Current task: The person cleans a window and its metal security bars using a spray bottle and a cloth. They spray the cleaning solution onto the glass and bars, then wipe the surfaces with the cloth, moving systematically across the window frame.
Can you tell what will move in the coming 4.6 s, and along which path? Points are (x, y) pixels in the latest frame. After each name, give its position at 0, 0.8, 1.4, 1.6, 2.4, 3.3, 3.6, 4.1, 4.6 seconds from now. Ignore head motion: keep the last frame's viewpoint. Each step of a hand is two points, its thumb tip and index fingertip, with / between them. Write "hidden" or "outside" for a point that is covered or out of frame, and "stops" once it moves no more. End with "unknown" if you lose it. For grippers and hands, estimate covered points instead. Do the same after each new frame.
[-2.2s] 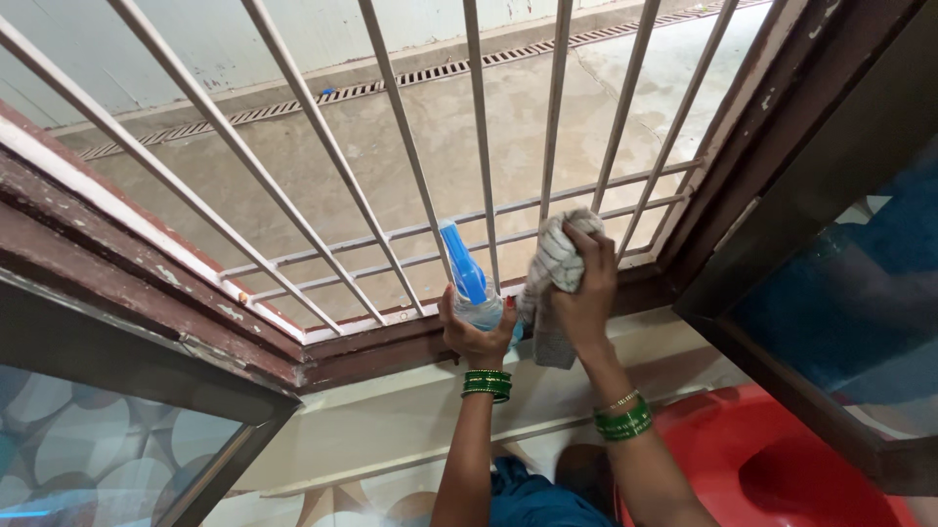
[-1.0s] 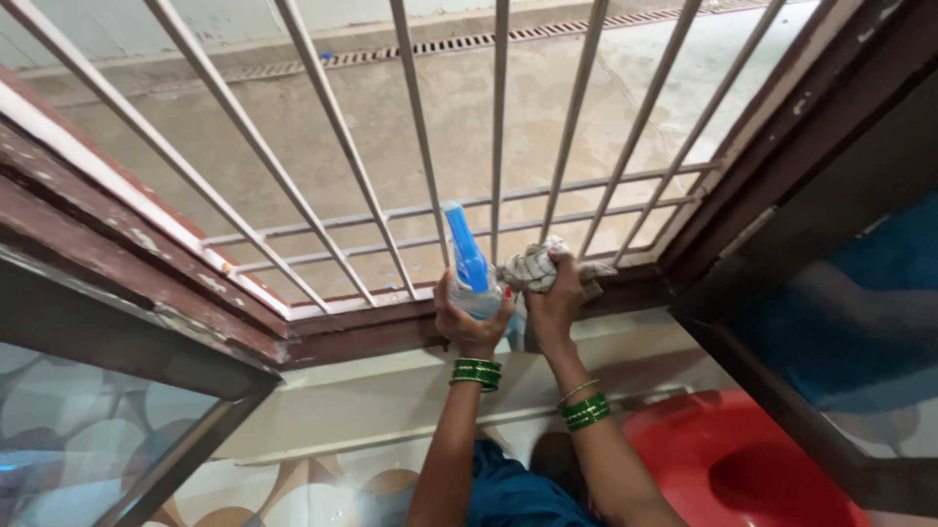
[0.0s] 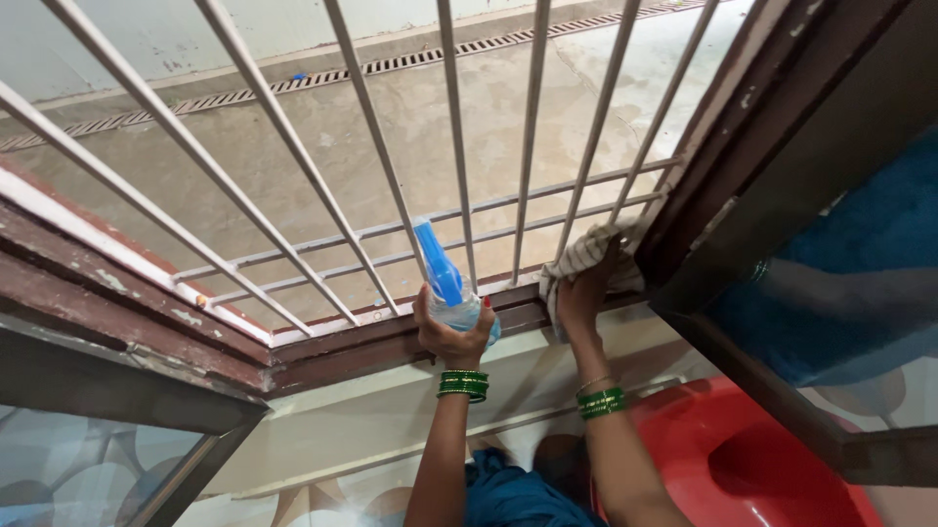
spray bottle with blue nozzle: (450, 296) (443, 294) (447, 298) (446, 300) (302, 381) (216, 426) (237, 413) (299, 372) (446, 313)
white striped cloth: (589, 266) (639, 220) (602, 277) (589, 287) (460, 356) (317, 373) (351, 362) (495, 344) (569, 313)
left hand: (488, 300)/(423, 287) (478, 301)/(415, 286) (482, 302)/(419, 288) (482, 304)/(417, 289) (345, 371)/(270, 385) (255, 427)/(179, 424) (279, 423)/(203, 410) (340, 373)/(266, 361) (484, 326)/(421, 298)
right hand: (570, 273)/(611, 239) (616, 228)/(651, 189) (580, 289)/(610, 268) (564, 302)/(596, 272) (418, 356)/(410, 336) (273, 397)/(258, 354) (370, 370)/(347, 335) (504, 335)/(515, 302) (574, 304)/(608, 275)

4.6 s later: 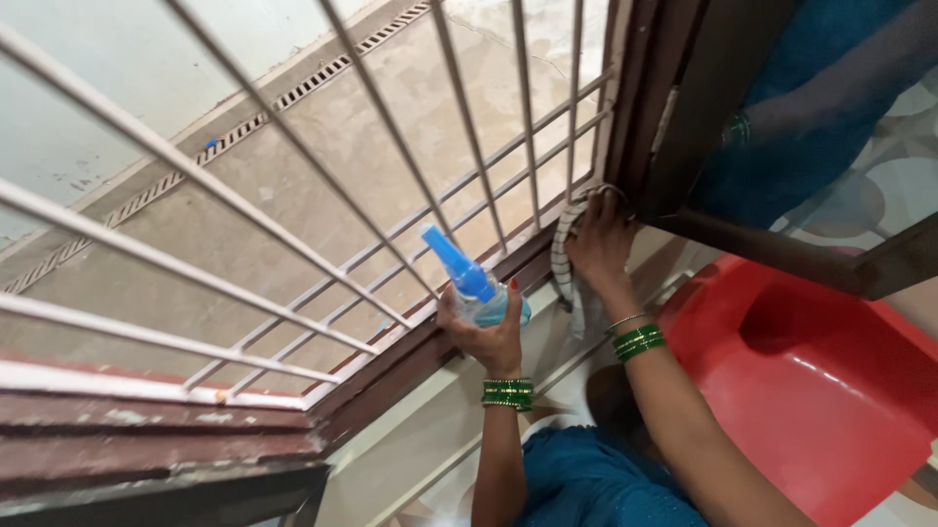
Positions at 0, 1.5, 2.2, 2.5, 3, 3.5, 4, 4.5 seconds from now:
spray bottle with blue nozzle: (478, 291) (474, 265) (486, 245) (485, 254) stops
white striped cloth: (579, 242) (552, 230) (564, 210) (560, 218) (554, 220) stops
left hand: (516, 288)/(451, 289) (514, 276)/(443, 262) (523, 269)/(454, 237) (523, 277)/(450, 246) (522, 280)/(446, 250) (519, 287)/(448, 256) (522, 280)/(448, 251) (522, 277)/(450, 247)
right hand: (580, 232)/(599, 192) (546, 240)/(569, 204) (545, 236)/(577, 205) (546, 230)/(576, 195) (536, 230)/(571, 199) (526, 241)/(567, 209) (529, 238)/(565, 204) (539, 232)/(568, 203)

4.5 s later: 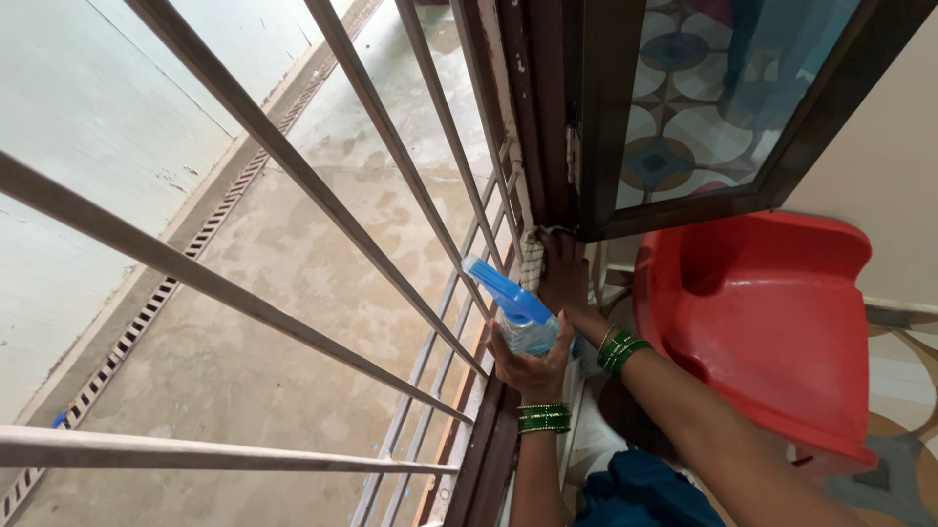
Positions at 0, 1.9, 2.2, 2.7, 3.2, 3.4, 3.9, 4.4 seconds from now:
white striped cloth: (539, 256) (546, 13) outside (526, 91) (548, 147) (553, 103) (558, 172) (556, 231)
right hand: (532, 270)/(543, 232) outside outside (505, 104)/(494, 51) (536, 181)/(526, 137) (544, 126)/(526, 84) (546, 201)/(535, 169) (562, 259)/(560, 238)

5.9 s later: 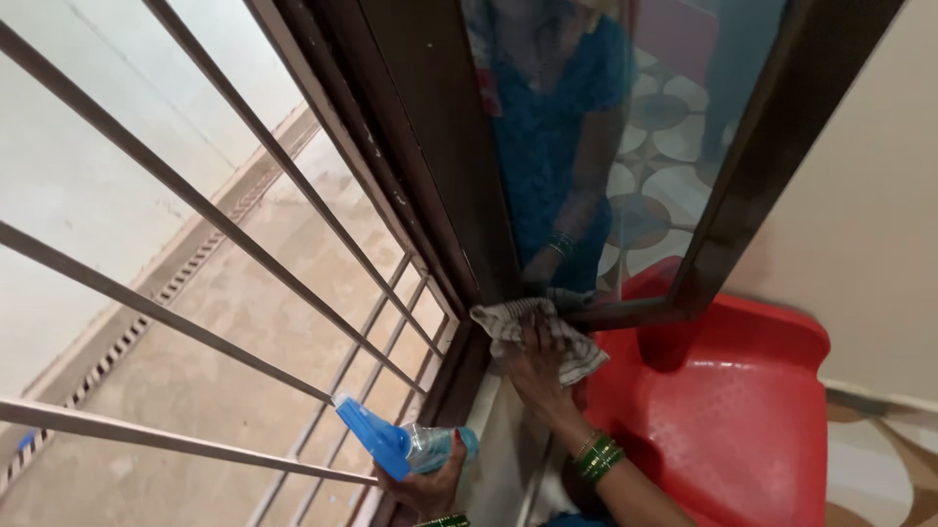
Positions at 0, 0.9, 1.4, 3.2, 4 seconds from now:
spray bottle with blue nozzle: (413, 446) (425, 403) (427, 410) (429, 425) (453, 411)
white striped cloth: (542, 334) (566, 359) (629, 362) hidden (654, 219)
brown-framed glass window shutter: (623, 154) (615, 191) (617, 203) hidden (547, 142)
left hand: (455, 431)/(390, 438) (468, 391)/(402, 402) (466, 396)/(392, 417) (468, 415)/(398, 425) (491, 394)/(426, 416)
right hand: (503, 349)/(503, 338) (522, 377)/(510, 366) (563, 360)/(578, 347) unknown

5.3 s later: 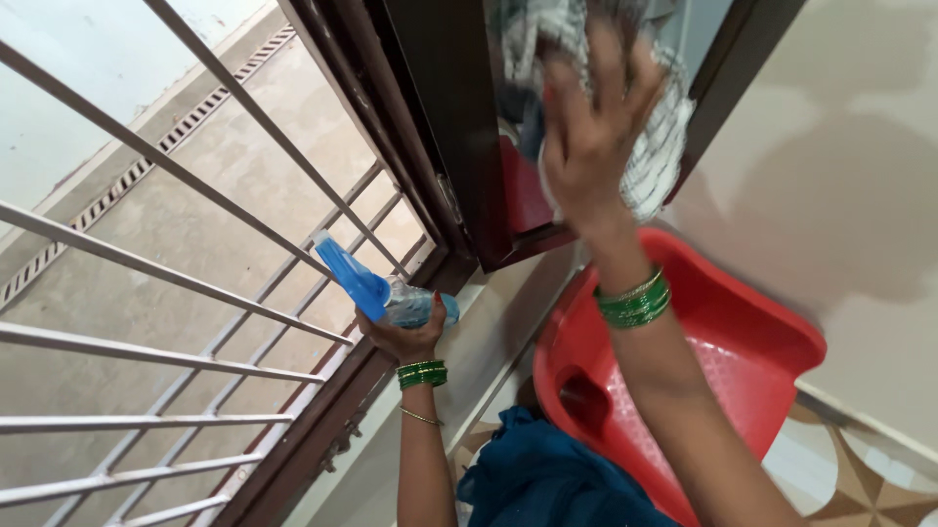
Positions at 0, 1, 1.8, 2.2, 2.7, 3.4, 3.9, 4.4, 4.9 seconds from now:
spray bottle with blue nozzle: (396, 302) (391, 299) (398, 300) (399, 301) (408, 290) (426, 266) (405, 296) (393, 293) (395, 300)
white striped cloth: (616, 110) (589, 183) (616, 127) (596, 170) (598, 28) outside (547, 181) (562, 68) (544, 199)
brown-framed glass window shutter: (564, 117) (548, 89) (601, 78) stops
left hand: (438, 297)/(361, 302) (431, 296)/(353, 301) (435, 282)/(370, 302) (437, 283)/(370, 305) (442, 280)/(372, 292) (443, 265)/(398, 273) (423, 275)/(383, 290) (415, 275)/(373, 292) (413, 280)/(371, 297)
right hand: (557, 95)/(548, 72) (576, 176)/(606, 151) (510, 140)/(515, 143) (531, 190)/(515, 183) (508, 56)/(499, 43) (489, 20)/outside (488, 186)/(488, 175) (474, 84)/(475, 82) (490, 200)/(486, 189)

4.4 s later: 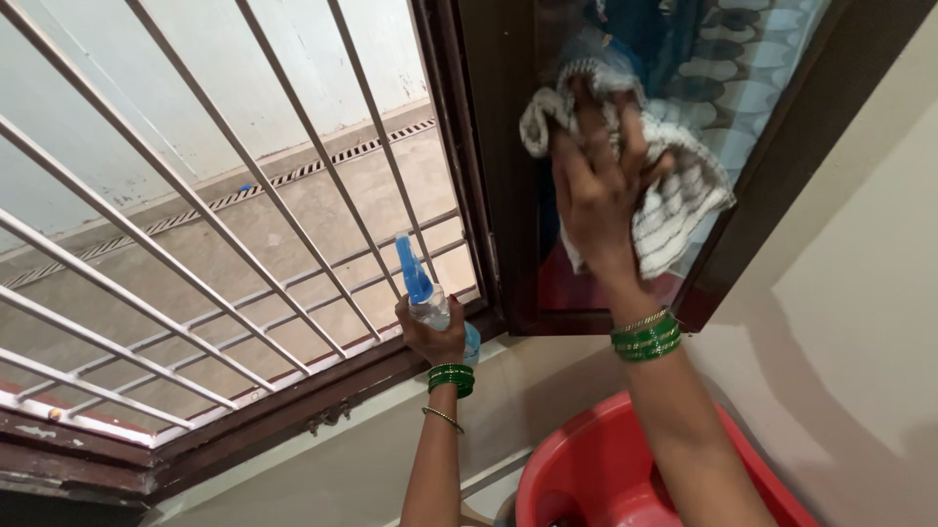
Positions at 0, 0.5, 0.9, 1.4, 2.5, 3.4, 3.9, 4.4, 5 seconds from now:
white striped cloth: (638, 168) (593, 282) (570, 221) (569, 158) (850, 142) (742, 248) (722, 234) (662, 307) (633, 176)
right hand: (559, 154)/(561, 153) (545, 263)/(545, 251) (501, 220)/(497, 206) (493, 149)/(490, 120) (796, 59)/(870, 31) (693, 230)/(734, 210) (660, 221)/(692, 194) (625, 293)/(654, 279) (558, 162)/(556, 152)

